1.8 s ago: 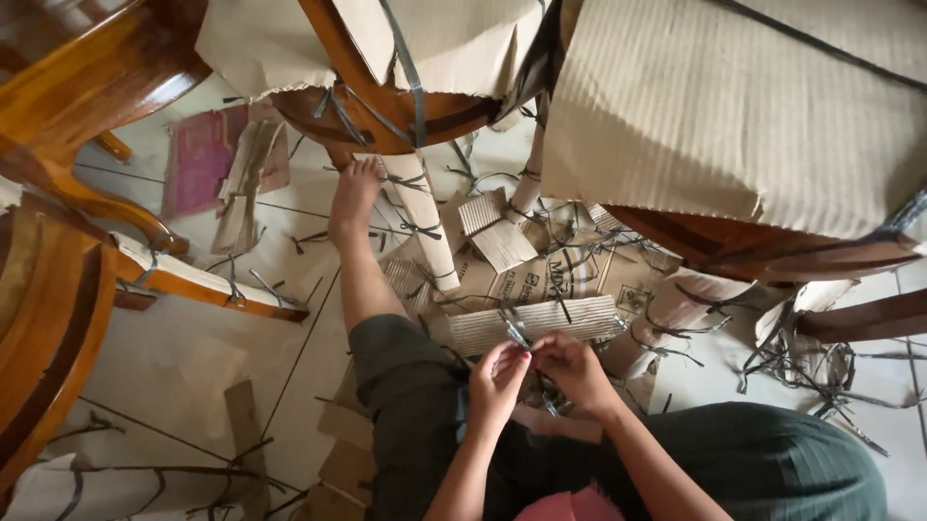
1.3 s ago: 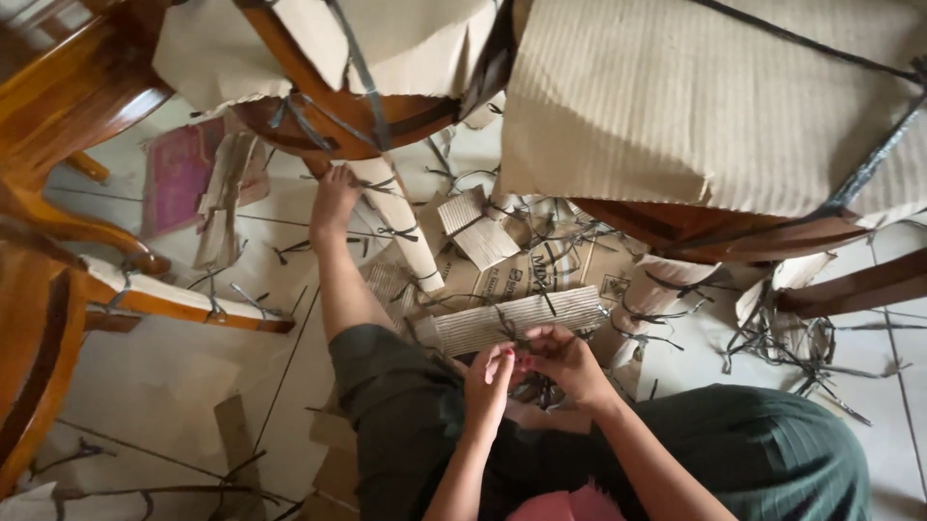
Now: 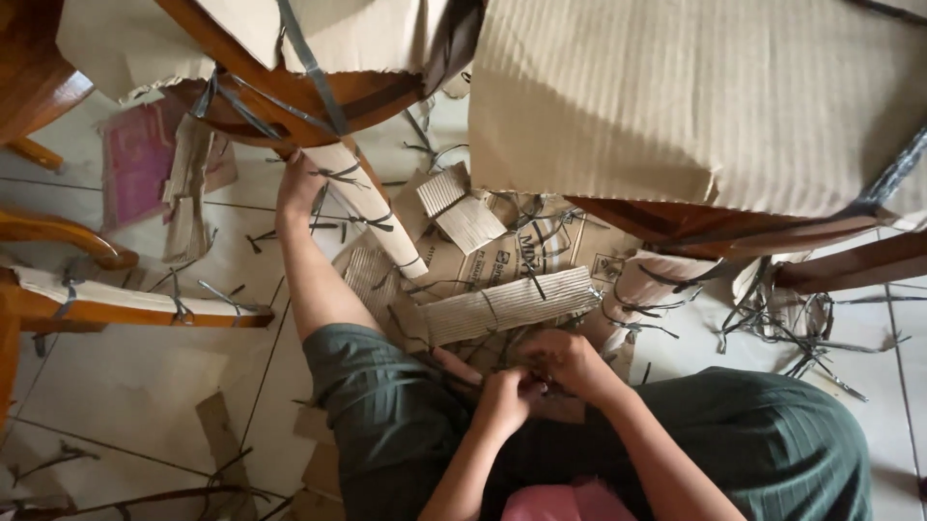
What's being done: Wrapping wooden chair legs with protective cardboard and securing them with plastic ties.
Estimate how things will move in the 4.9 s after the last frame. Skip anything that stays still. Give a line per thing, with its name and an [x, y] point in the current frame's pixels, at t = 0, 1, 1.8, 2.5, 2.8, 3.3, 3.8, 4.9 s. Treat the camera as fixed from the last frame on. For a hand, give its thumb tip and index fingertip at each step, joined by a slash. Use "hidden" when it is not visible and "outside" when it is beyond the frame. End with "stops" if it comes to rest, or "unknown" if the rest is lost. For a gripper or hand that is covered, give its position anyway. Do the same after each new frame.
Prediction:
thin black plastic tie: [539, 381] [535, 343] [641, 356] [613, 306] [604, 305] [602, 324] [606, 337] [609, 351]
left hand: [540, 385]/[540, 380] [481, 355]/[467, 328] [551, 364]/[558, 347] [587, 291]/[579, 264] [570, 299]/[572, 303] [564, 341]/[571, 341] [576, 360]/[590, 358] [607, 357]/[620, 350]
right hand: [552, 364]/[521, 353] [630, 325]/[626, 324] [731, 374]/[726, 372] [648, 309]/[640, 300] [625, 307]/[622, 303] [629, 320]/[623, 316] [626, 337]/[624, 325] [611, 379]/[603, 381]

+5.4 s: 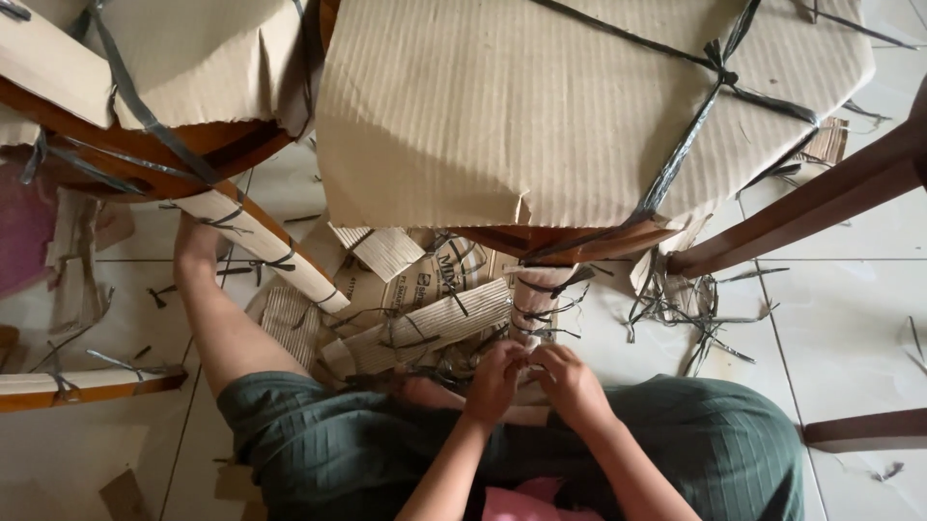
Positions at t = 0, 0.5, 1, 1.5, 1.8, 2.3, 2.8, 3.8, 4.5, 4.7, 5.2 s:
left hand: [518, 357]/[525, 353] [511, 354]/[510, 337] [509, 365]/[508, 344] [517, 374]/[524, 368] [495, 365]/[507, 357] [509, 358]/[518, 362] [541, 368]/[540, 352] [530, 356]/[538, 356] [516, 349]/[515, 347] [520, 350]/[518, 345] [511, 360]/[504, 339]
right hand: [538, 374]/[531, 358] [536, 367]/[515, 361] [526, 366]/[520, 363] [535, 374]/[524, 368] [556, 357]/[548, 361] [544, 337]/[547, 346] [543, 343]/[548, 348] [543, 355]/[539, 346] [530, 359]/[529, 352] stops

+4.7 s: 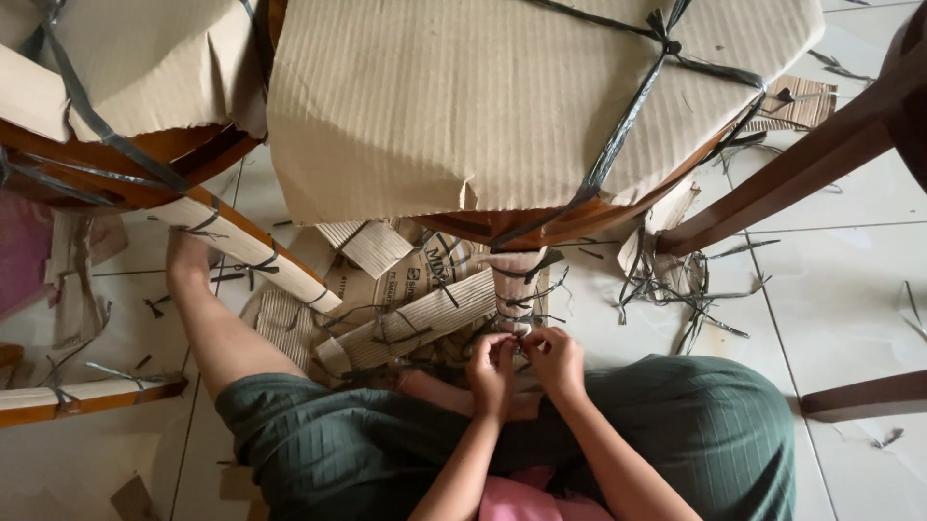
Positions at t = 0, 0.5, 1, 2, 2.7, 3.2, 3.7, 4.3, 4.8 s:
thin black plastic tie: [519, 340] [518, 343] [519, 340] [514, 330] [514, 330] [509, 322] stops
left hand: [513, 339]/[511, 334] [504, 350]/[496, 329] [514, 362]/[499, 342] [522, 345]/[496, 320] [498, 346]/[486, 328] [471, 362]/[473, 348] [481, 379]/[481, 368] [420, 340]/[418, 333] [337, 345]/[328, 345]
right hand: [527, 346]/[526, 344] [525, 346]/[524, 342] [525, 340]/[522, 346] [525, 341]/[521, 342] [535, 325]/[535, 327] [497, 381]/[489, 378] [473, 360]/[469, 362] [414, 353]/[401, 340] [436, 324]/[429, 319]

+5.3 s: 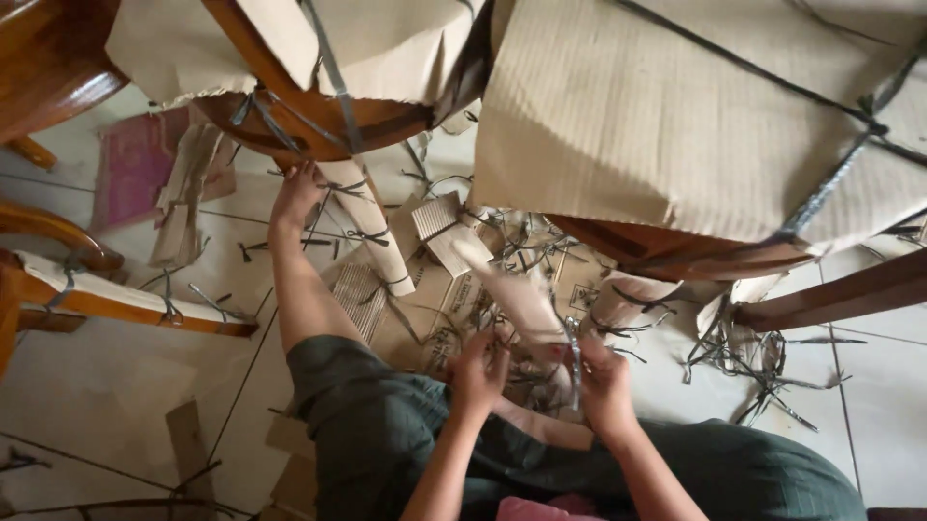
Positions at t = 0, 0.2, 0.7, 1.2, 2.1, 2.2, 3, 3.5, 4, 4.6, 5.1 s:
corrugated cardboard strip: [516, 298] [532, 304] [558, 316] [572, 322] [564, 323] [565, 321] [565, 315] [563, 323] [555, 376] [606, 370] [680, 354]
twisted grey-black plastic tie: [574, 362] [607, 373] [640, 380] [647, 382] [645, 387] [645, 386] [647, 385] [654, 385] [665, 410] [688, 398] [764, 400]
left hand: [504, 342]/[504, 334] [470, 342]/[467, 328] [470, 365]/[484, 358] [484, 347]/[481, 335] [503, 372]/[490, 366] [506, 363]/[494, 360] [487, 354]/[457, 332] [510, 387]/[509, 383] [552, 357]/[558, 351] [596, 340]/[599, 352] [603, 353]/[598, 331]
right hand: [566, 353]/[557, 352] [591, 362]/[584, 358] [616, 377]/[618, 358] [626, 366]/[619, 363] [618, 367]/[619, 354] [621, 368]/[621, 355] [620, 358]/[620, 349] [626, 361]/[622, 355] [617, 384]/[612, 385] [631, 379]/[633, 379] [755, 385]/[735, 359]

